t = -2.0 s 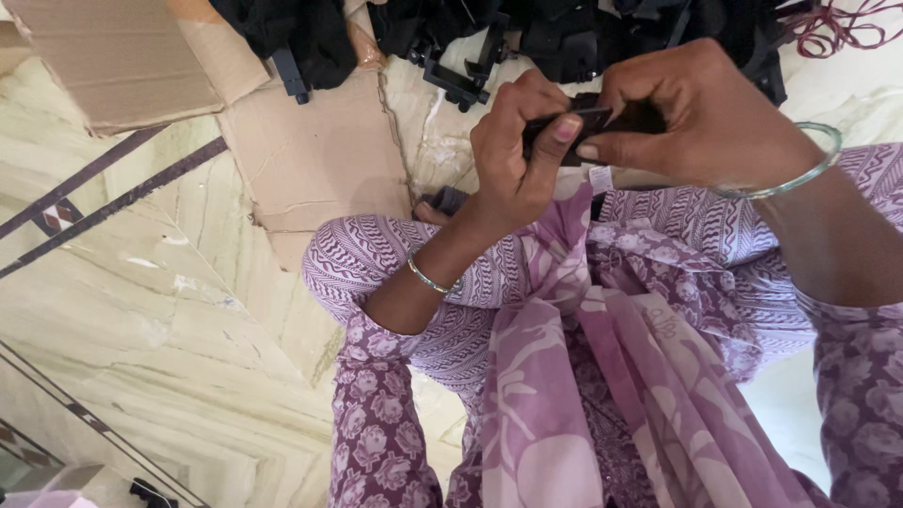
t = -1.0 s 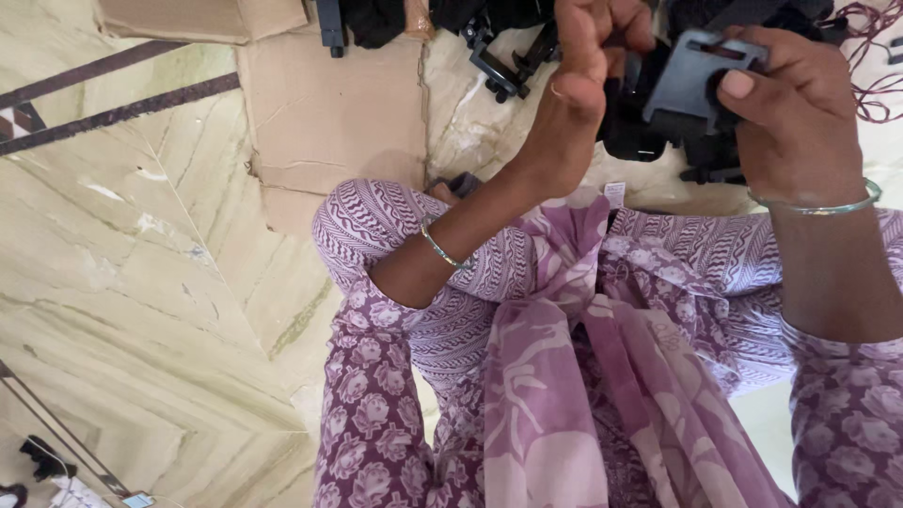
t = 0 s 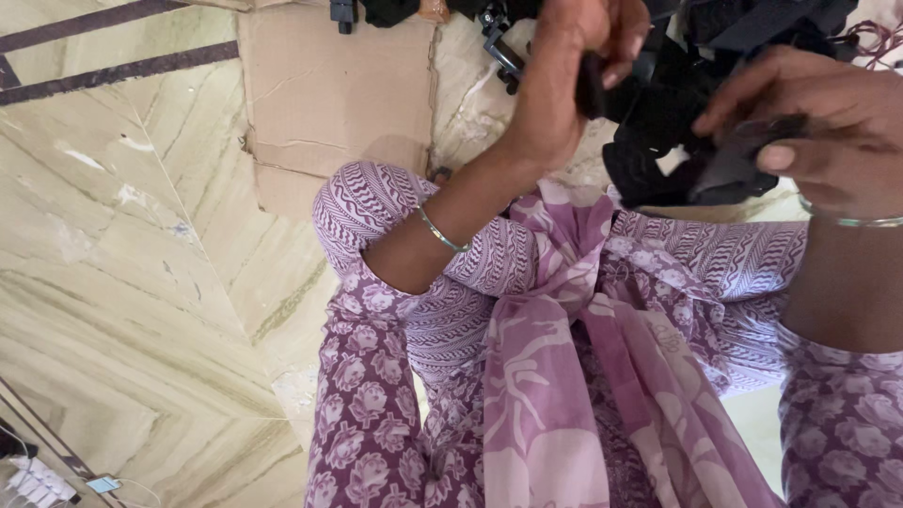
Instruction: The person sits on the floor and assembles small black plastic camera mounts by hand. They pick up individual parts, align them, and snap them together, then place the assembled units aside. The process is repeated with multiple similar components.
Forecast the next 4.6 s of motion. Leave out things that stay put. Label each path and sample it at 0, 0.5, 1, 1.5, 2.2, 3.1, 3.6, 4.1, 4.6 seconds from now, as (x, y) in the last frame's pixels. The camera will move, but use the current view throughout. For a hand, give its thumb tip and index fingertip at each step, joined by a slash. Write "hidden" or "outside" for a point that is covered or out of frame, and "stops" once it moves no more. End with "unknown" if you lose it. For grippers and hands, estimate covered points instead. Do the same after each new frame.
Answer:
black head-strap mount with phone clamp: (677, 141) (642, 158) (706, 154) (712, 97) (701, 116) (701, 76) (705, 87) (706, 83) (719, 45)
left hand: (563, 12)/(629, 15) (569, 42)/(683, 8) (696, 135)/(687, 132) (678, 64)/(682, 41) (678, 66)/(651, 73) (661, 46)/(636, 74) (667, 35)/(650, 67) (707, 66)/(670, 80) (619, 0)/(607, 34)
right hand: (759, 154)/(753, 156) (667, 151)/(657, 142) (767, 127)/(757, 127) (751, 91)/(762, 75) (721, 142)/(740, 84) (750, 70)/(766, 50) (743, 108)/(731, 131) (730, 83)/(773, 49) outside

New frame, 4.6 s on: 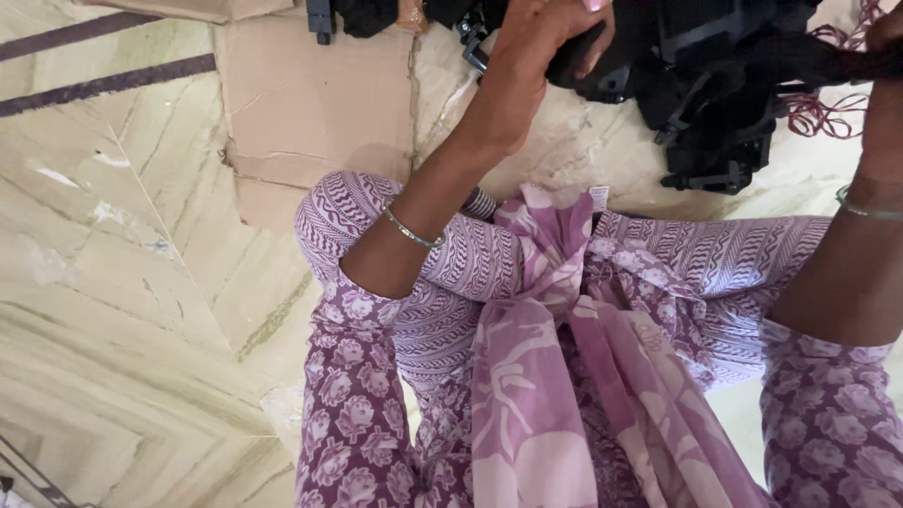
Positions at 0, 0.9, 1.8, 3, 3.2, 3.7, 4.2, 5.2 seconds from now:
black head-strap mount with phone clamp: (691, 49) (738, 113) (642, 96) (723, 28) (653, 10) (626, 41) (600, 38) (535, 48)
left hand: (594, 9)/(584, 41) (662, 161)/(692, 58) (614, 160)/(614, 79) (639, 47)/outside (652, 55)/outside (672, 95)/outside (629, 33)/outside outside
right hand: (898, 48)/(899, 20) (902, 98)/(896, 58) (702, 121)/(725, 18) (759, 40)/(737, 57) (649, 86)/(661, 102) (625, 101)/(613, 106) (594, 126)/(612, 151) (569, 183)/(585, 178)

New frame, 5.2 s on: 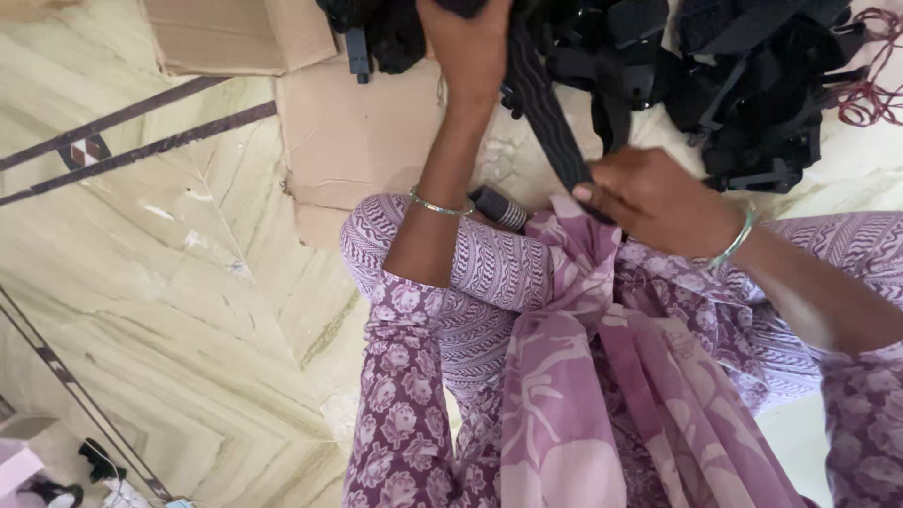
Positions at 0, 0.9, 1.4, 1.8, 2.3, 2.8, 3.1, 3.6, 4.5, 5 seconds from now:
black head-strap mount with phone clamp: (543, 71) (577, 54) (589, 97) (570, 55) (614, 118) (625, 151) (626, 136) (587, 118) (600, 96) (616, 139)
left hand: outside outside/(562, 25) (615, 125)/(586, 63) (545, 1)/(548, 19) (626, 163)/(595, 98) (628, 179)/(606, 148) (635, 191)/(605, 135) (589, 179)/(564, 101) (588, 93)/(577, 63) (629, 221)/(621, 138)
right hand: (583, 194)/(601, 189) (576, 186)/(612, 201) (602, 137)/(600, 143) (567, 193)/(598, 208) (670, 111)/(683, 87) (654, 103)/(661, 95) (667, 79)/(671, 90) (584, 173)/(613, 151) (618, 150)/(632, 150) (640, 129)/(658, 101)

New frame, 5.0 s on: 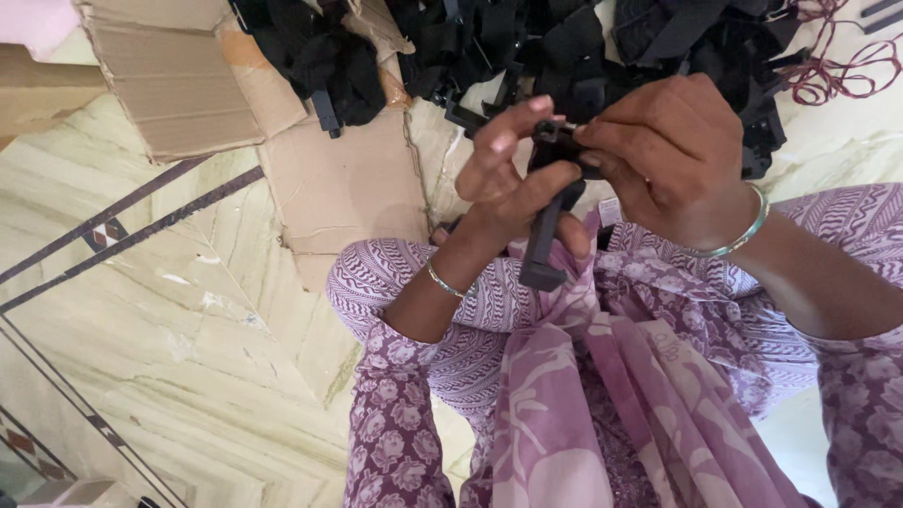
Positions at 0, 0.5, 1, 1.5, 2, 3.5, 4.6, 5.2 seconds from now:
black head-strap mount with phone clamp: (564, 169) (612, 131) (641, 147) (689, 99) (642, 119) (605, 97) (621, 106) (631, 120)
left hand: (592, 242)/(573, 165) (594, 190)/(568, 120) (635, 213)/(614, 109) (601, 126)/(593, 105) (573, 112)/(554, 121) (612, 130)/(589, 127) (591, 154)/(571, 167) (577, 168)/(592, 166)
right hand: (585, 158)/(588, 134) (674, 93)/(676, 83) (656, 122)/(632, 85) (699, 59)/(715, 48) (674, 78)/(663, 65) (633, 119)/(649, 103) (639, 149)/(694, 117) (609, 193)/(645, 184)

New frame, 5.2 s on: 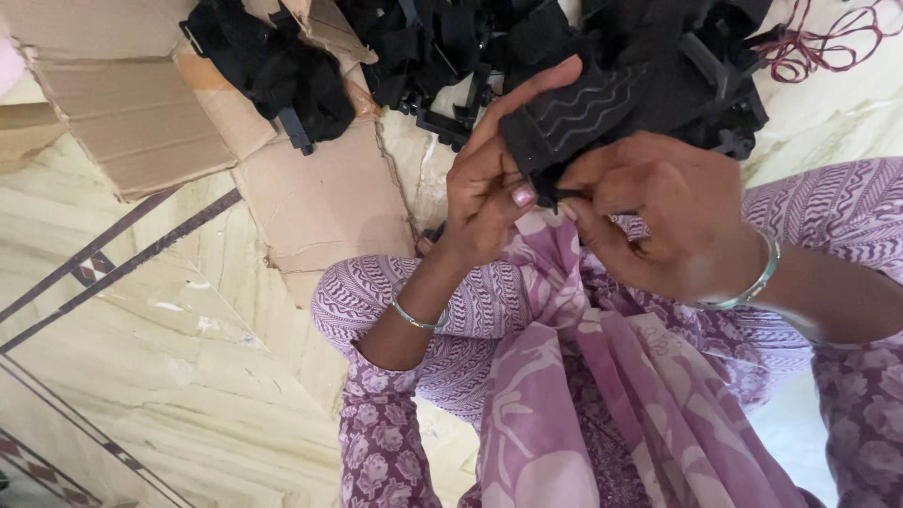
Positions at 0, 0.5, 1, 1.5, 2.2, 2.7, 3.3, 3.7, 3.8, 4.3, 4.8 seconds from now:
black head-strap mount with phone clamp: (586, 127) (576, 107) (562, 121) (599, 124) (602, 130) (623, 92) (599, 105) (575, 116) stops
left hand: (535, 180)/(552, 173) (561, 173)/(536, 165) (543, 159)/(530, 164) (509, 119)/(529, 93) (575, 154)/(551, 118) (564, 147)/(555, 130) (581, 120)/(568, 86) (558, 127)/(527, 131) (552, 125)/(521, 129) (567, 134)/(551, 144) (562, 124)/(548, 134)
right hand: (570, 203)/(603, 196) (577, 175)/(590, 174) (580, 160)/(570, 132) (676, 93)/(676, 97) (664, 66)/(659, 70) (685, 38)/(677, 56) (648, 62)/(623, 81) (641, 104)/(604, 100) (652, 103)/(615, 97) (622, 104)/(601, 101) (636, 98)/(607, 102)

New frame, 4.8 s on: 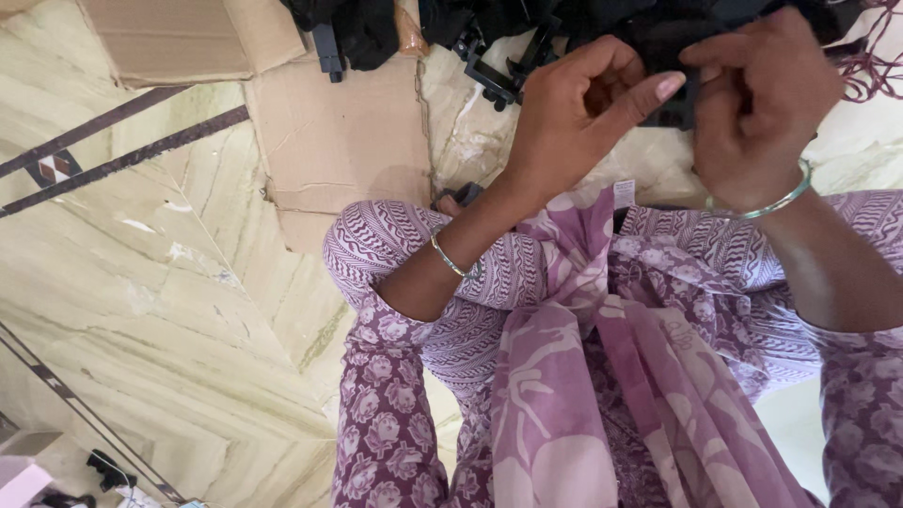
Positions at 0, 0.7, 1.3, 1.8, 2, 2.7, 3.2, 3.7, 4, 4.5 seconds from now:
black head-strap mount with phone clamp: (670, 78) (672, 58) (848, 90) (700, 21) (689, 31) (698, 41) (638, 27) (725, 1) outside (736, 8)
left hand: (652, 78)/(630, 88) (648, 88)/(641, 51) (827, 59)/(817, 53) (686, 26)/(671, 13) (677, 19)/(666, 6) (678, 44)/(657, 38) outside outside outside outside
right hand: (737, 65)/(707, 62) (656, 113)/(718, 58) (848, 79)/(881, 82) (714, 14)/(723, 8) (700, 22)/(707, 25) (726, 28)/(720, 10) (715, 42)/(721, 26) outside outside outside

